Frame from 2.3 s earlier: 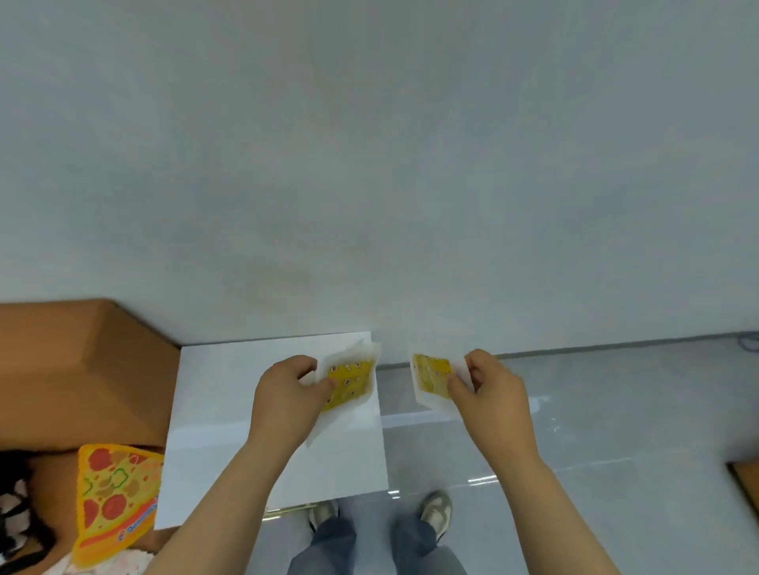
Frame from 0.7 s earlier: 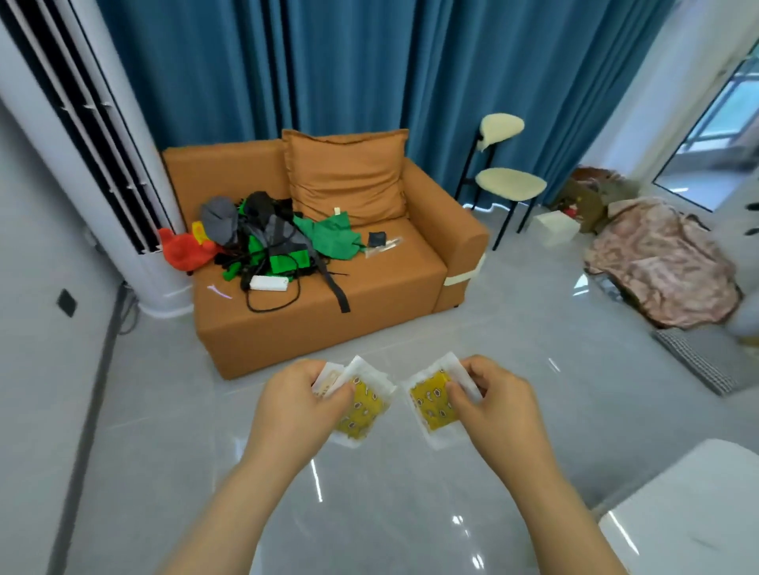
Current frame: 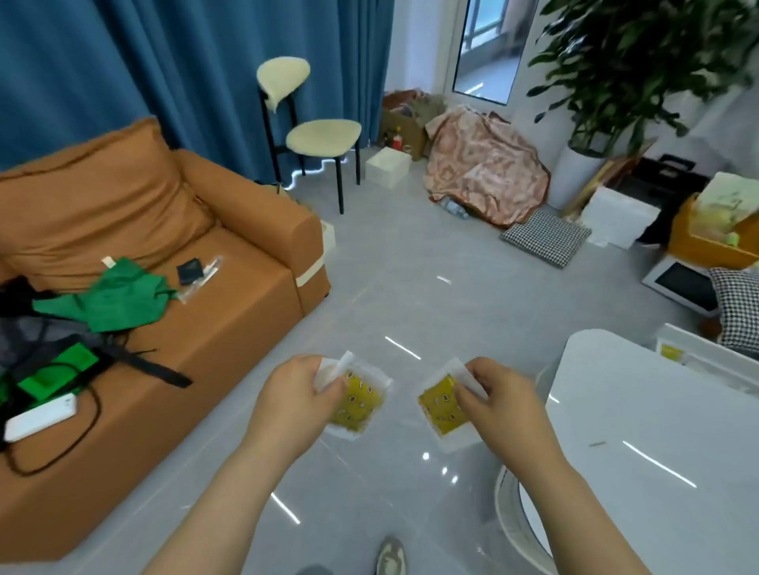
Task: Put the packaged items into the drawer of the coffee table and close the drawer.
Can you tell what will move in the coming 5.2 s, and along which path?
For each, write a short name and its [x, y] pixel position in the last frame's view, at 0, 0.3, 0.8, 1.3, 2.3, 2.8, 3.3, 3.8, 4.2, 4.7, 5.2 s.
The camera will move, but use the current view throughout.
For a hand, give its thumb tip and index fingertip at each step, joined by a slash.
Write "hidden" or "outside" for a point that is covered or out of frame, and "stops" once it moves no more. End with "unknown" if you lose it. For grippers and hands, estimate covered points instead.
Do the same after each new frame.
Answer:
bunch of yellow and white packets: [355, 398] [407, 308] [453, 225] [559, 199] [703, 154] outside outside outside outside outside outside
yellow and white packet: [448, 405] [477, 324] [507, 252] [616, 227] [714, 200] outside outside outside outside outside outside
left hand: [343, 374]/[332, 390] [395, 290]/[383, 305] [448, 207]/[439, 217] [556, 184]/[548, 190] [702, 154]/[697, 146] outside outside outside outside outside outside
right hand: [463, 390]/[464, 399] [491, 313]/[493, 317] [519, 241]/[520, 247] [630, 218]/[629, 223] [735, 196]/[732, 199] outside outside outside outside outside outside

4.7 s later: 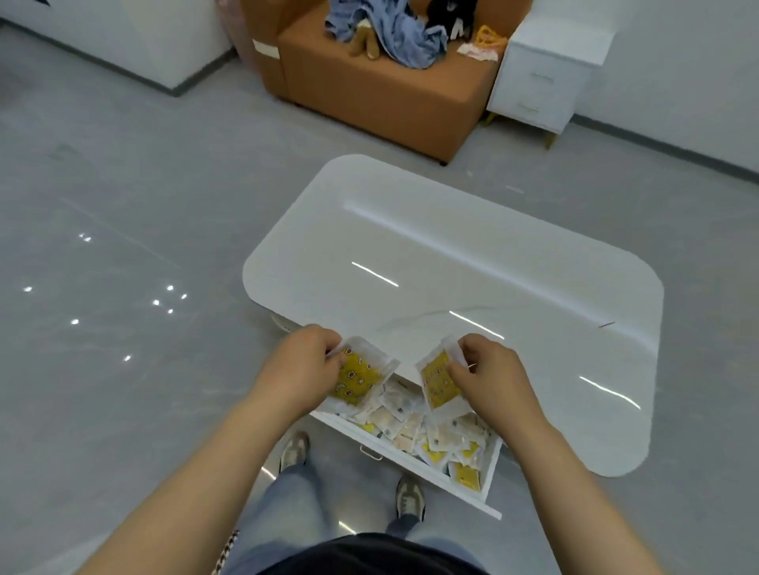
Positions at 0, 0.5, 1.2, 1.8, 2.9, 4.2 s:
bunch of yellow and white packets: [357, 376] [264, 326] [330, 400] [357, 397] [348, 408] [342, 415]
yellow and white packet: [442, 379] [355, 392] [404, 446] [403, 419] [393, 432] [375, 429]
white coffee table drawer: [401, 429] [401, 429] [401, 429] [401, 429] [401, 429] [381, 416]
left hand: [336, 349]/[321, 364] [273, 305]/[249, 309] [332, 378]/[316, 390] [357, 380]/[344, 390] [347, 388]/[340, 394] [361, 394]/[367, 369]
right hand: [452, 356]/[457, 369] [374, 377]/[375, 387] [419, 435]/[421, 442] [412, 412]/[413, 412] [403, 429]/[403, 424] [375, 452]/[378, 440]

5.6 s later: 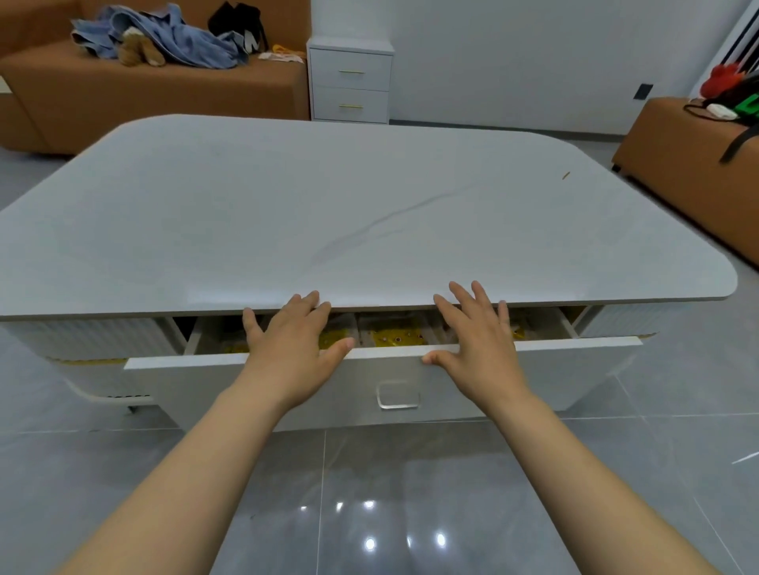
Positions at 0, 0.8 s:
white coffee table drawer: [389, 362] [383, 344]
right hand: [422, 346]/[436, 289] [418, 319]/[428, 294]

